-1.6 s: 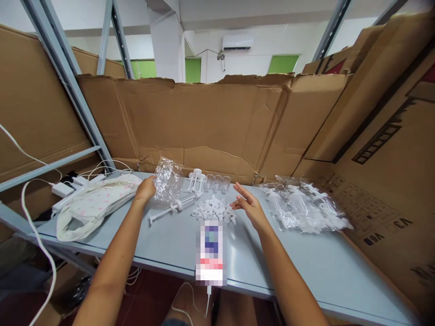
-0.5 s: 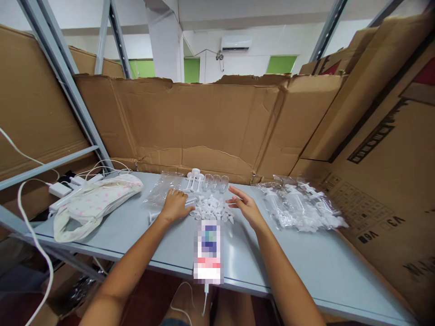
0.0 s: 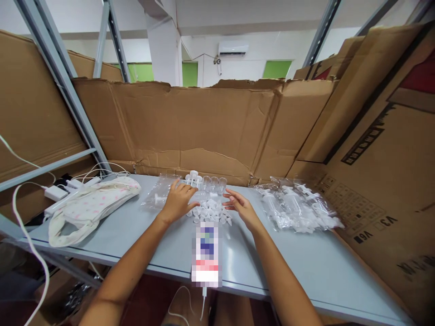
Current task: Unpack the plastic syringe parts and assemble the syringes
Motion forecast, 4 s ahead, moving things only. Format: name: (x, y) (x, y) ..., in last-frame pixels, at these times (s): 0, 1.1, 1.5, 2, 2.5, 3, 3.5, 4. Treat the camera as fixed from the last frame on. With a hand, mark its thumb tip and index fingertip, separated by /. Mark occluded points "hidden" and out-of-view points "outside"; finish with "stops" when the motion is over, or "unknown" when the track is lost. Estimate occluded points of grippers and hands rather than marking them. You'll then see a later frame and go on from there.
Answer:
clear syringe barrel: (194, 196) (231, 194) (230, 195) (231, 194) (229, 195) (231, 196) (229, 198) (228, 198)
white syringe plunger: (160, 198) (250, 188) (249, 189) (249, 189) (247, 189) (249, 189) (244, 191) (245, 191)
left hand: (199, 204)/(198, 192) (216, 205)/(215, 201) (211, 201)/(212, 203) (213, 204)/(213, 201) (214, 204)/(210, 208) (217, 206)/(213, 204) (218, 208)/(213, 208) (216, 206)/(220, 213)
right hand: (231, 196)/(226, 189) (230, 199)/(228, 194) (230, 198)/(226, 196) (230, 196)/(225, 199) (230, 198)/(224, 201) stops

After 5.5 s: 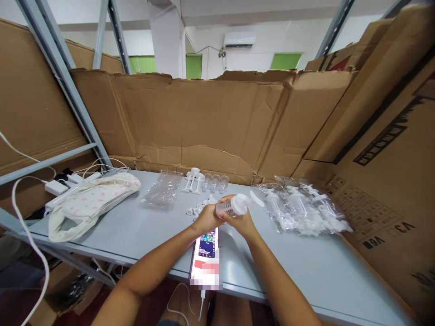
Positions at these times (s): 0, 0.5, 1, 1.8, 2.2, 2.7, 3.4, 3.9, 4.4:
clear syringe barrel: (229, 206) (229, 210) (234, 227) (225, 212) (230, 200) (231, 201) (228, 202) (234, 199) (232, 201)
white syringe plunger: (251, 200) (252, 210) (256, 218) (251, 208) (255, 199) (254, 201) (252, 202) (256, 199) (255, 200)
white syringe nozzle cap: (217, 210) (215, 209) hidden hidden (215, 201) (213, 203) (212, 203) (214, 200) (215, 201)
left hand: (227, 220)/(228, 216) (214, 207)/(214, 209) unknown
right hand: (218, 216)/(221, 205) (217, 209)/(222, 202) (241, 243)/(227, 223) (219, 224)/(218, 207) (225, 202)/(227, 193) (225, 203)/(227, 194) (223, 204)/(226, 193) (229, 199)/(230, 194) (226, 201)/(228, 194)

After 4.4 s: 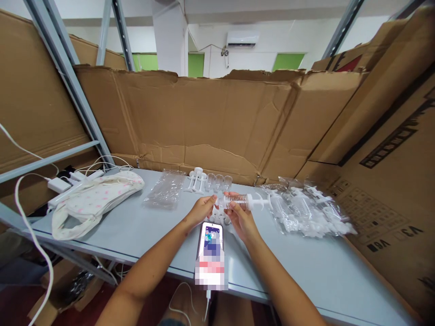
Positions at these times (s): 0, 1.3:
right hand: (231, 202)/(233, 194) (239, 196)/(236, 193)

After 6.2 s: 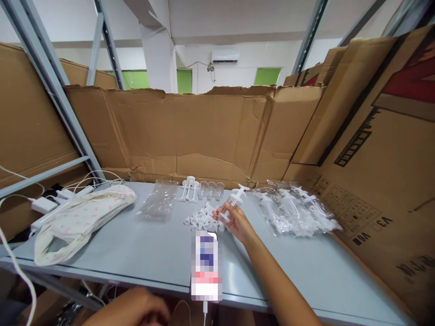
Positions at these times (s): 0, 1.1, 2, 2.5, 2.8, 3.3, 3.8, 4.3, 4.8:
clear syringe barrel: (230, 206) (215, 222) (215, 225) (222, 224) (225, 223) stops
white syringe plunger: (240, 193) (206, 202) (197, 200) (195, 193) (184, 186) (184, 183) (186, 180) (181, 183) (181, 185)
left hand: outside/(171, 317) (213, 211)/(216, 203) (192, 193)/(195, 194) (185, 182)/(186, 184) (179, 175)/(178, 178) (188, 176)/(189, 173) (185, 185)/(188, 182) (178, 192)/(181, 192) (176, 196)/(178, 196)
right hand: (226, 203)/(223, 208) (218, 207)/(206, 225) (213, 214)/(210, 227) (217, 211)/(213, 223) (221, 207)/(217, 218) stops

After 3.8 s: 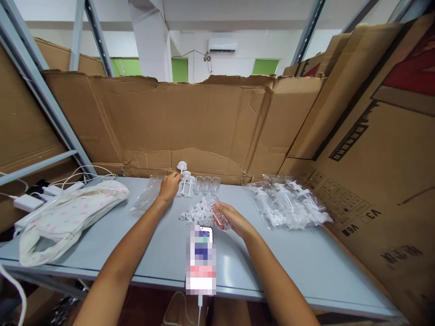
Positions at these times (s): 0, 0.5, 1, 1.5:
left hand: (180, 180)/(184, 177) (173, 187)/(176, 187) stops

